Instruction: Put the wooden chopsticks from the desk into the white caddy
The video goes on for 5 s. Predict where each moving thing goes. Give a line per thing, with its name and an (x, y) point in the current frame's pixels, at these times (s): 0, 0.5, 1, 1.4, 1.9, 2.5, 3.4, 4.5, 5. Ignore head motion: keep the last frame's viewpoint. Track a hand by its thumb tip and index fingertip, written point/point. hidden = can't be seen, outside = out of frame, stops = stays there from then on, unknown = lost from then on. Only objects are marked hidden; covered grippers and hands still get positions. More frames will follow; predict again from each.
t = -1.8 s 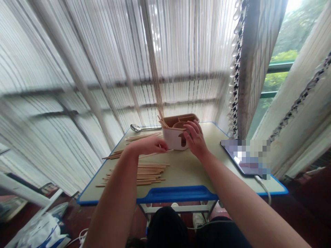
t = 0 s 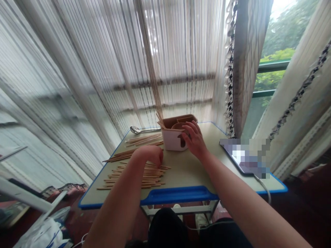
wooden chopstick: (151, 166) (156, 152) (143, 118) (142, 121) hidden hidden hidden hidden hidden
wooden chopstick: hidden hidden (148, 162) (148, 162) (148, 162) (148, 162) (157, 124) hidden hidden
wooden chopstick: hidden hidden hidden hidden hidden hidden (143, 157) (143, 157) (153, 149)
left hand: (158, 167)/(160, 166) (164, 148)/(166, 149) (137, 115)/(136, 116) (132, 118)/(131, 121) (156, 125)/(155, 120) (157, 165)/(161, 160) (154, 122)/(154, 121) (158, 127)/(157, 126) (157, 158)/(159, 156)

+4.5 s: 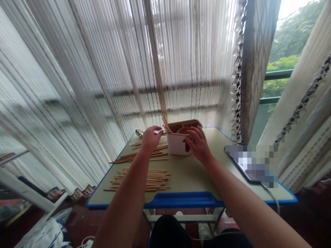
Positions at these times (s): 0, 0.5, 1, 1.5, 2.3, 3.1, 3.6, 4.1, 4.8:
wooden chopstick: (150, 161) (159, 153) (169, 145) (152, 122) hidden hidden hidden hidden hidden
left hand: (163, 131)/(162, 130) (161, 162)/(163, 160) (168, 140)/(169, 140) (140, 118)/(139, 119) (165, 158)/(165, 157) (164, 177)/(161, 169) (168, 170)/(162, 167) (163, 161)/(162, 162) (158, 141)/(160, 137)

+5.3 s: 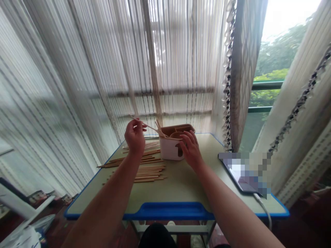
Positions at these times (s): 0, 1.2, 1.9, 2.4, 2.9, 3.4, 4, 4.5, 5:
wooden chopstick: hidden hidden hidden hidden hidden hidden (162, 141) (141, 123) hidden
left hand: (141, 121)/(140, 120) (157, 163)/(159, 163) (135, 118)/(137, 123) (140, 122)/(139, 120) (157, 161)/(160, 162) (156, 167)/(158, 168) (161, 142)/(162, 142) (128, 120)/(128, 120) (158, 136)/(159, 135)

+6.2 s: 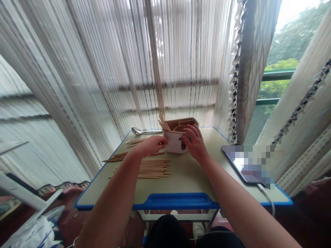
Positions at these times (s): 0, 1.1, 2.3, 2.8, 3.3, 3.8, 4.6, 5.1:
wooden chopstick: (163, 145) (157, 123) hidden hidden hidden hidden hidden hidden
wooden chopstick: hidden hidden hidden hidden (155, 160) (156, 143) (156, 123) hidden
left hand: (165, 146)/(167, 146) (151, 121)/(152, 120) (160, 128)/(160, 126) (163, 162)/(164, 161) (168, 158)/(167, 159) (158, 129)/(161, 128) (146, 118)/(147, 116) (166, 148)/(164, 147)

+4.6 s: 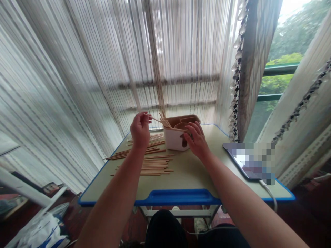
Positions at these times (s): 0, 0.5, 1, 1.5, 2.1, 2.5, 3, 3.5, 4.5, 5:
wooden chopstick: hidden hidden hidden (159, 158) (173, 140) (167, 110) (151, 118) hidden hidden hidden
left hand: (147, 116)/(147, 113) (167, 146)/(165, 145) (169, 155)/(168, 154) (171, 155)/(172, 155) (172, 128)/(172, 124) (144, 112)/(142, 112) (138, 114)/(138, 115) (161, 122)/(163, 126) (165, 156)/(166, 156) (172, 137)/(174, 138)

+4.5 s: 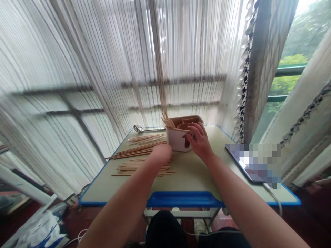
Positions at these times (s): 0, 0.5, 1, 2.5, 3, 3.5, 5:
wooden chopstick: hidden (173, 138) (164, 121) hidden hidden hidden hidden
wooden chopstick: hidden hidden hidden hidden (166, 157) (170, 125) hidden
left hand: (167, 156)/(168, 156) (175, 137)/(176, 139) (141, 110)/(140, 110) (173, 157)/(172, 155) (177, 154)/(179, 156) (151, 114)/(150, 115) (167, 160)/(168, 157)

